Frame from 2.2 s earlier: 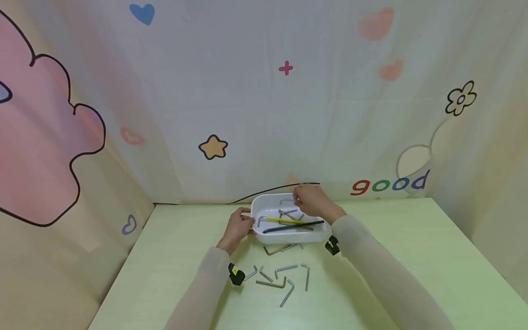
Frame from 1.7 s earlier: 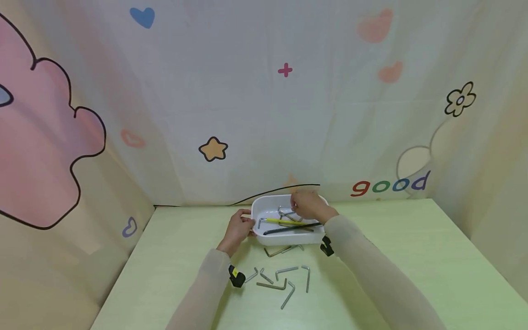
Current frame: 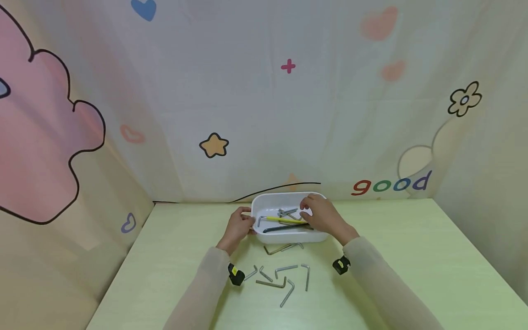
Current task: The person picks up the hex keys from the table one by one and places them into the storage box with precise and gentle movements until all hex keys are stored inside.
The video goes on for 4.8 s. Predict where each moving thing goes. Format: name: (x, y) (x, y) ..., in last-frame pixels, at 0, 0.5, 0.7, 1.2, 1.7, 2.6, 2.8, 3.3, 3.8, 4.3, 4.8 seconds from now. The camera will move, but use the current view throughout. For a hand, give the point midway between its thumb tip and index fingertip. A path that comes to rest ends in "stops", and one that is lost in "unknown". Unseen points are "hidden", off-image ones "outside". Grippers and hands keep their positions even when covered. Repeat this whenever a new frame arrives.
left hand: (258, 211) (258, 211) (258, 211) (258, 210) (258, 211) (253, 208) (251, 206) (263, 219) (275, 251) (273, 276) (275, 279)
right hand: (302, 209) (316, 201) (322, 200) (327, 203) (327, 207) stops

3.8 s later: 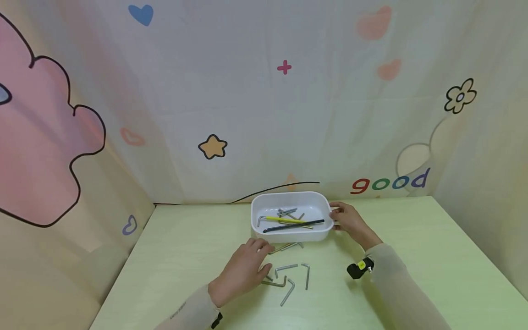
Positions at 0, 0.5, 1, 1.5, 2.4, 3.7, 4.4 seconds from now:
brass-colored hex key: (273, 284) (273, 284) (275, 287) (277, 292) (275, 266) (271, 229) (279, 216)
left hand: (275, 250) (274, 275) (275, 278) (273, 277) (269, 257) (267, 227) (274, 214)

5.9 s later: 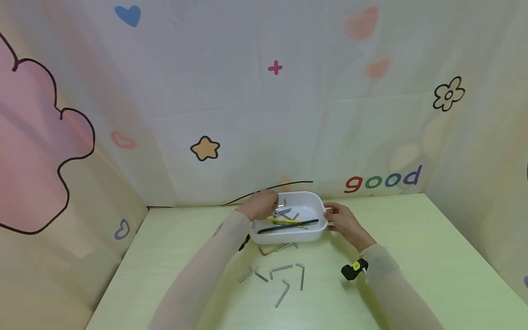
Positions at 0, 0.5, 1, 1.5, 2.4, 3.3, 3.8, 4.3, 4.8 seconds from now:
brass-colored hex key: (280, 205) (280, 208) (281, 214) stops
left hand: (277, 204) (277, 204) (281, 206) (283, 206) (286, 231) (286, 277) (284, 282) (284, 279) (282, 274)

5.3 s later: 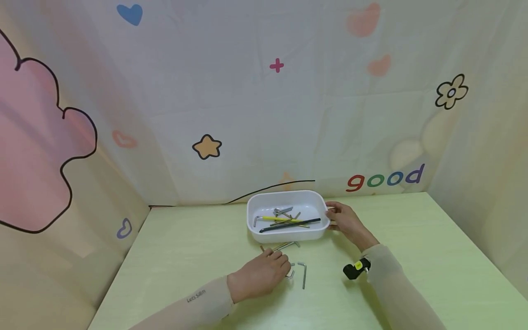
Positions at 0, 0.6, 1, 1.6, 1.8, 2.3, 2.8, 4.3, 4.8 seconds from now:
silver hex key: (289, 276) (284, 257) (286, 238) (285, 214) (283, 209) (281, 202) (275, 201) (276, 216) (277, 221)
left hand: (284, 264) (279, 248) (278, 232) (278, 210) (279, 206) (279, 201) (274, 199) (276, 200) (283, 202)

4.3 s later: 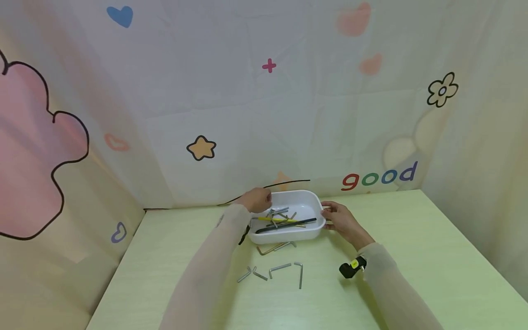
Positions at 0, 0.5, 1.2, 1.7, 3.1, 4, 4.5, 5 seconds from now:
left hand: (272, 201) (279, 203) (275, 206) (277, 210) (267, 253) (263, 267) (264, 264) (259, 260)

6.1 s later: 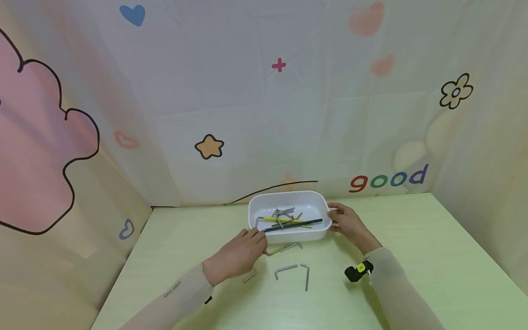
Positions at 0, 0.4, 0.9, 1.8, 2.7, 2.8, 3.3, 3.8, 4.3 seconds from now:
short silver hex key: (266, 252) (266, 244) (271, 227) (281, 198) (280, 196) (279, 197) (276, 201) hidden hidden
left hand: (264, 246) (266, 236) (272, 218) (280, 198) (281, 195) (281, 196) (275, 199) (280, 198) (281, 198)

